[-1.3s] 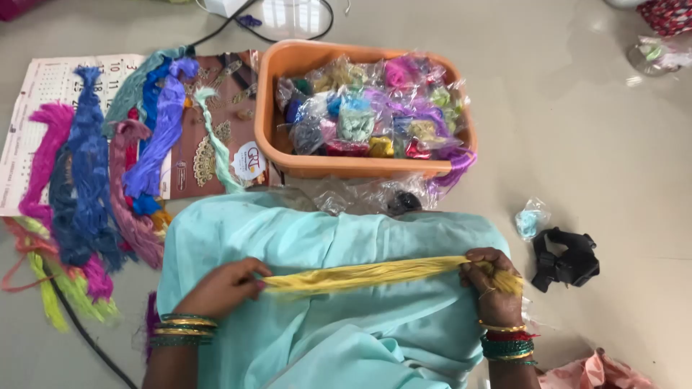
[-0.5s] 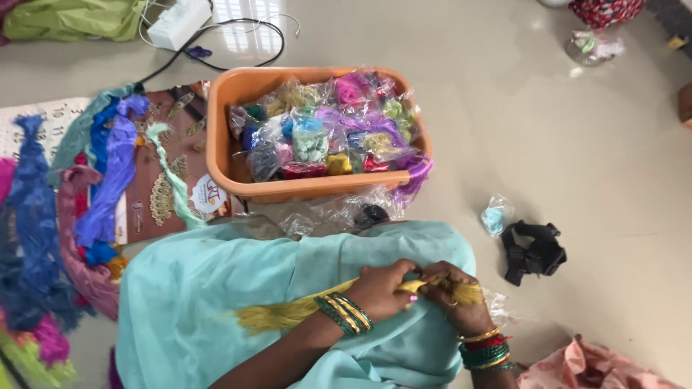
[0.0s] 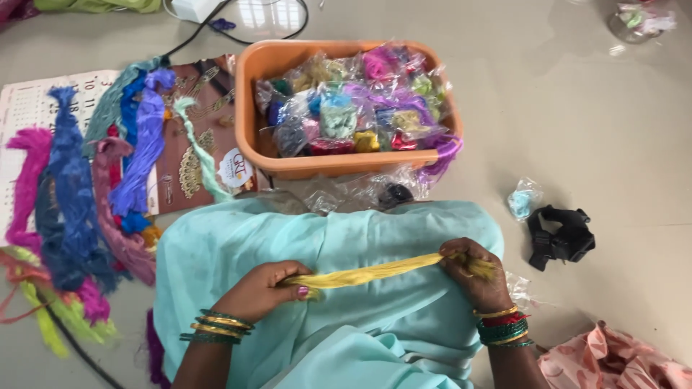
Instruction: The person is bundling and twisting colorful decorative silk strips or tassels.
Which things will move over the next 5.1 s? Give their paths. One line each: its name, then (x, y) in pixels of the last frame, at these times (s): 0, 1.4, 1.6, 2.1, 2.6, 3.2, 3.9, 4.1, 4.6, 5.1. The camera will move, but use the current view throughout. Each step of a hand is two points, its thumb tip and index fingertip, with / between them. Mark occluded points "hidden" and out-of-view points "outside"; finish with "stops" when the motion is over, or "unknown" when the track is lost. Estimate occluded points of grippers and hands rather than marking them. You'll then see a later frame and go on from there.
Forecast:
yellow silk thread bundle: (378, 271) (391, 259) (365, 265) (362, 267) (383, 264) (356, 270) (378, 273) (374, 273) (374, 271) (360, 272)
left hand: (308, 291)/(313, 283) (340, 242)/(326, 218) (423, 281)/(438, 245) (432, 286)/(441, 247) (302, 274)/(302, 262) (442, 281)/(442, 220) (319, 290)/(328, 276) (310, 299)/(310, 276) (239, 248)/(203, 218) (424, 278)/(436, 239)
right hand: (443, 263)/(446, 254) (450, 259)/(451, 247) (435, 270)/(437, 257) (439, 279)/(438, 268) (453, 265)/(453, 254) (442, 265)/(438, 255) (440, 267)/(440, 259) (441, 265)/(440, 257) (444, 261)/(445, 252) (434, 274)/(435, 261)

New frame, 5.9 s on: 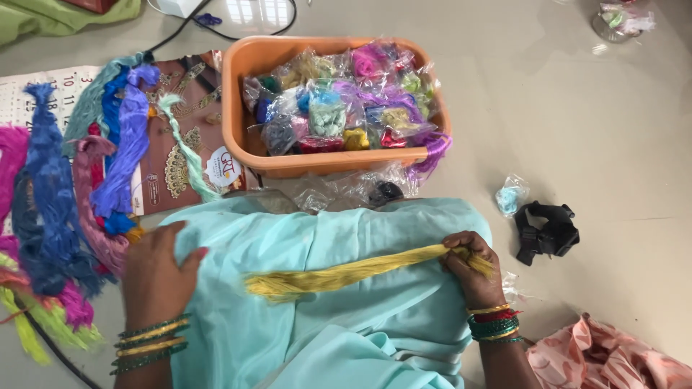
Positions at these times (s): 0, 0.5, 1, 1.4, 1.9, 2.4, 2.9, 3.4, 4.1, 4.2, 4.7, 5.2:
yellow silk thread bundle: (365, 268) (338, 290) (433, 261) (384, 283) (374, 277) (389, 260) (349, 254) (338, 244) (406, 243) (388, 244) (404, 275) (384, 257)
left hand: (205, 250)/(182, 221) (429, 305)/(430, 275) (270, 283)/(264, 244) (397, 320)/(401, 267) (360, 273)/(370, 252) (341, 264)/(338, 253) (287, 254)/(288, 251) (238, 262)/(241, 253) (390, 231)/(393, 250) (386, 227)/(398, 239) (410, 287)/(418, 292) (382, 260)/(386, 271)
right hand: (449, 257)/(451, 246) (441, 283)/(436, 265) (522, 261)/(524, 244) (416, 304)/(396, 281) (399, 310)/(381, 295) (479, 250)/(474, 230) (410, 265)/(402, 264) (426, 251)/(428, 246) (434, 272)/(429, 261) (407, 289)/(402, 279) (412, 261)/(410, 257) (398, 271)/(392, 254)

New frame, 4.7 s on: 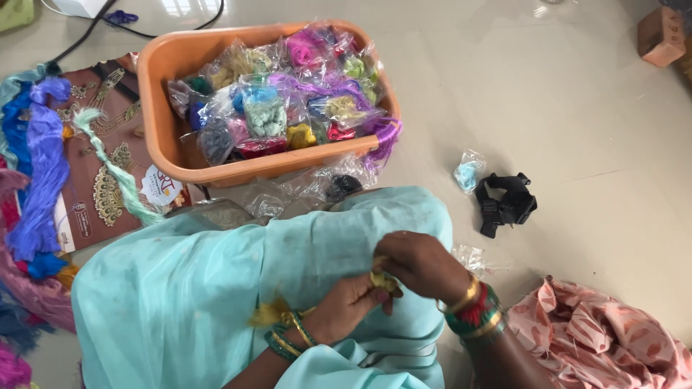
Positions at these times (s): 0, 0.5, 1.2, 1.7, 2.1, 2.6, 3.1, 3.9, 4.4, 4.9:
yellow silk thread bundle: (378, 281) (356, 264) (354, 275) (351, 278) (348, 270) (344, 276) (344, 274) (341, 283) (345, 276) (355, 289)
left hand: (386, 293)/(395, 296) (355, 267)/(360, 278) (355, 285)/(361, 281) (358, 294)/(340, 256) (347, 294)/(337, 262) (351, 289)/(349, 271) (353, 277)/(354, 268) (343, 278)/(341, 279) (349, 276)/(344, 274) (351, 271)/(362, 281)
right hand: (385, 266)/(383, 262) (372, 278)/(364, 260) (368, 295)/(366, 290) (363, 298)/(363, 285) (359, 305)/(338, 278) (358, 296)/(349, 277) (360, 285)/(356, 270) (355, 289)/(350, 276) (359, 284)/(355, 272) (376, 283)/(369, 273)

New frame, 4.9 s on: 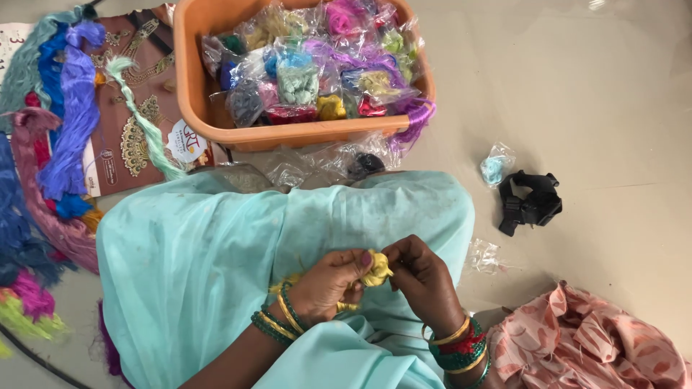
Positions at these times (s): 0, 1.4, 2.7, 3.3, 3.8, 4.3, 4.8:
yellow silk thread bundle: (370, 272) (388, 270) (378, 242) (358, 249) (374, 252) (376, 265) (376, 272)
left hand: (368, 254)/(377, 265) (395, 271)/(385, 264) (340, 248)/(337, 245) (363, 248)/(375, 235) (382, 284)/(386, 284) (379, 282)/(380, 290) (374, 283)/(378, 290)
right hand: (391, 269)/(386, 258) (408, 278)/(403, 234) (418, 259)/(414, 245) (386, 318)/(368, 292) (382, 274)/(366, 246) (380, 286)/(365, 253) (381, 285)/(370, 261)

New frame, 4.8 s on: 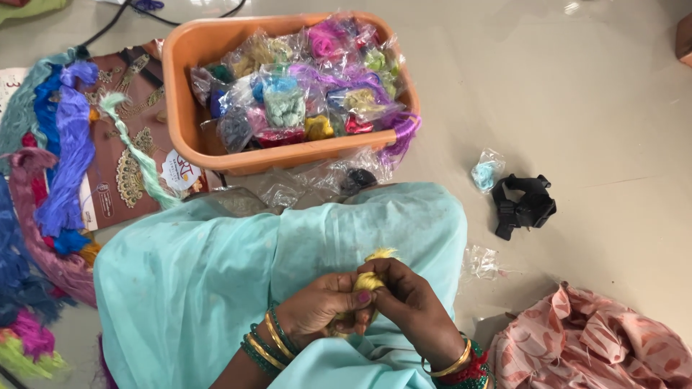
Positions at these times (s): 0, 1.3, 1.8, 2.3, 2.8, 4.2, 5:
yellow silk thread bundle: (369, 281) (363, 279) (359, 285) (364, 273) (378, 265) (327, 250) (379, 272)
left hand: (367, 292)/(372, 298) (360, 280)/(360, 272) (351, 270)/(361, 274) (359, 271)/(366, 271) (358, 277)/(353, 272) (339, 236)/(328, 227) (382, 265)/(345, 221)
right hand: (374, 294)/(363, 270) (380, 284)/(377, 268) (378, 295)/(375, 274) (364, 294)/(375, 272) (407, 274)/(404, 257) (361, 302)/(354, 291) (379, 268)/(366, 263)

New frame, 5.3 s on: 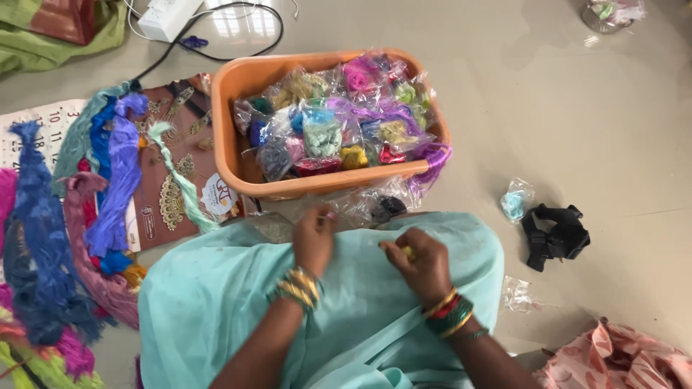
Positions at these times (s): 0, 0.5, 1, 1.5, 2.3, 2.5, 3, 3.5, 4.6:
yellow silk thread bundle: (408, 254) (390, 261) (416, 273) (428, 273) (422, 279) (414, 272) (398, 272) (392, 270) (397, 274)
small clear plastic bag: hidden hidden (340, 220) (394, 280) (392, 277) (397, 270) (390, 258) (391, 264) (399, 272)
left hand: (331, 215)/(331, 210) (305, 209)/(312, 199) (331, 238)/(299, 201) (377, 284)/(380, 262) (380, 279)/(389, 262) (392, 280)/(396, 253) (382, 281)/(389, 255) (383, 285)/(396, 256) (384, 294)/(400, 256)
right hand: (383, 244)/(399, 250) (372, 257)/(389, 260) (392, 264)/(395, 261) (411, 269)/(413, 269) (436, 273)/(433, 253) (410, 277)/(428, 264) (396, 303)/(401, 272) (416, 298)/(396, 276) (415, 315)/(400, 292)

